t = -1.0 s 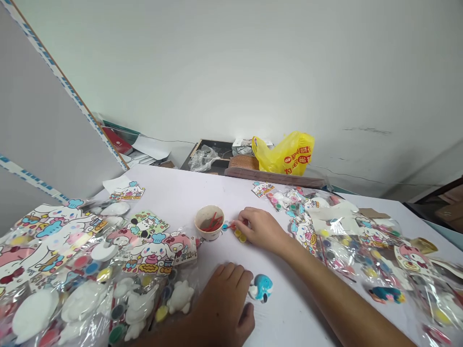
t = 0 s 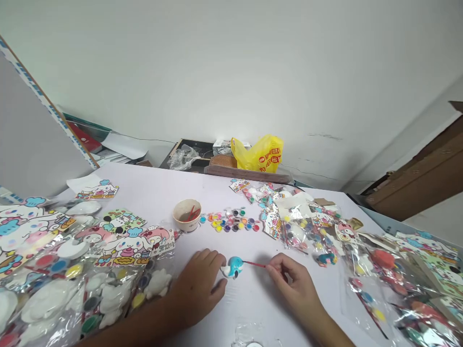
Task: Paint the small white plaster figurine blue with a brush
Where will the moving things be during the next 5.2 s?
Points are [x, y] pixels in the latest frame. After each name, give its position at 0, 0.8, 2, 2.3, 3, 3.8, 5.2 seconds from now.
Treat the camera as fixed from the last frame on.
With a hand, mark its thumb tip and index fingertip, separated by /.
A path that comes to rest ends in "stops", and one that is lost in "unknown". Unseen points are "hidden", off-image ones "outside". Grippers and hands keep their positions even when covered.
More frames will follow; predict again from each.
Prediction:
thin red paintbrush: [259, 265] [253, 276] [252, 278] [251, 281] [248, 285] [251, 283] [250, 279]
left hand: [219, 278]/[225, 272] [221, 278]/[221, 279] stops
right hand: [266, 264]/[271, 277] [262, 279]/[269, 293] [260, 281]/[271, 295] [261, 284]/[271, 297] stops

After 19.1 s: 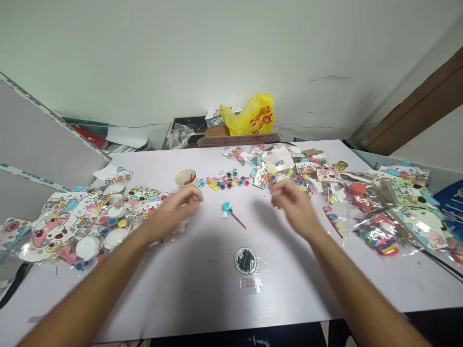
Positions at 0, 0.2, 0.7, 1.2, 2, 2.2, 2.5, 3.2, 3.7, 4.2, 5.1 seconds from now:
thin red paintbrush: [238, 220] [238, 220] [238, 220] [237, 218] [236, 222] [238, 217] [239, 218] [242, 211] [240, 215] [243, 211] [208, 181]
left hand: [200, 201]/[200, 201] [216, 216]/[218, 212] [225, 219]/[222, 214] [225, 217]/[221, 220] [222, 219]/[217, 222] [222, 219]/[217, 222] [220, 220]/[217, 222] [222, 217]/[221, 214] [222, 214]/[220, 214] [223, 215]/[220, 214] [227, 226]/[225, 221]
right hand: [268, 196]/[265, 197] [245, 219]/[247, 221] [242, 222]/[244, 224] [243, 223]/[247, 227] [240, 223]/[245, 230] [242, 222]/[245, 228] [241, 222]/[245, 227] [244, 216]/[247, 222] [243, 220]/[247, 224] [244, 215]/[246, 221] [206, 180]/[209, 182]

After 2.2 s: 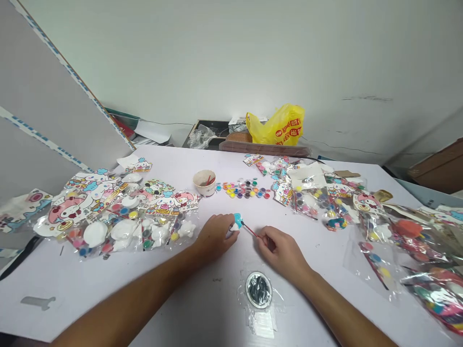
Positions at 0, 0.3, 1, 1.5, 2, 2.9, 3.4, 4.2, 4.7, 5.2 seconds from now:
small blue and white plaster figurine: [237, 222] [238, 222] [240, 221] [241, 218] [242, 220] [244, 231] stops
thin red paintbrush: [252, 232] [254, 233] [259, 227] [256, 230] [260, 227] [226, 186] stops
left hand: [236, 231]/[230, 234] [233, 231]/[231, 234] [237, 228]/[236, 225] [238, 226]/[235, 225] [239, 227]/[235, 225] [240, 240]/[239, 234] stops
right hand: [259, 239]/[262, 247] [259, 240]/[262, 247] [264, 234]/[266, 241] [262, 238]/[265, 244] [264, 233]/[264, 239] [226, 184]/[228, 187] stops

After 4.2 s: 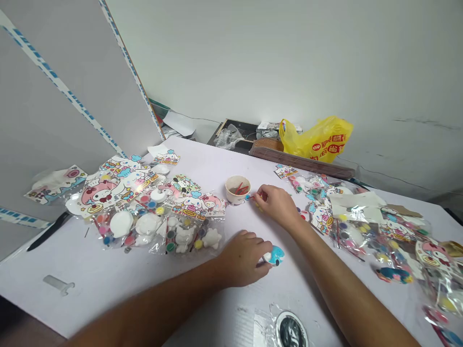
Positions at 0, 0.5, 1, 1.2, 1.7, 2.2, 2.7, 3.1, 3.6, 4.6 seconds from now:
small blue and white plaster figurine: [274, 256] [274, 255] [274, 256] [274, 256] [274, 256] [274, 256] [274, 256] [274, 248] [275, 239] [277, 239]
thin red paintbrush: [255, 195] [257, 195] [255, 198] [255, 196] [256, 196] [256, 196] [266, 194] [313, 241] [300, 248] [301, 244]
left hand: [269, 264]/[268, 259] [268, 264]/[267, 258] [269, 265]/[268, 259] [269, 265]/[267, 259] [270, 265]/[267, 259] [269, 265]/[268, 259] [269, 266]/[266, 260] [271, 258]/[266, 252] [274, 250]/[263, 247] [274, 246]/[261, 246]
right hand: [257, 195]/[258, 201] [261, 192]/[265, 201] [258, 195]/[261, 201] [258, 195]/[261, 201] [259, 193]/[261, 201] [260, 194]/[262, 201] [273, 191]/[279, 201] [326, 242]/[322, 252] [313, 256]/[311, 263] [310, 252]/[308, 256]

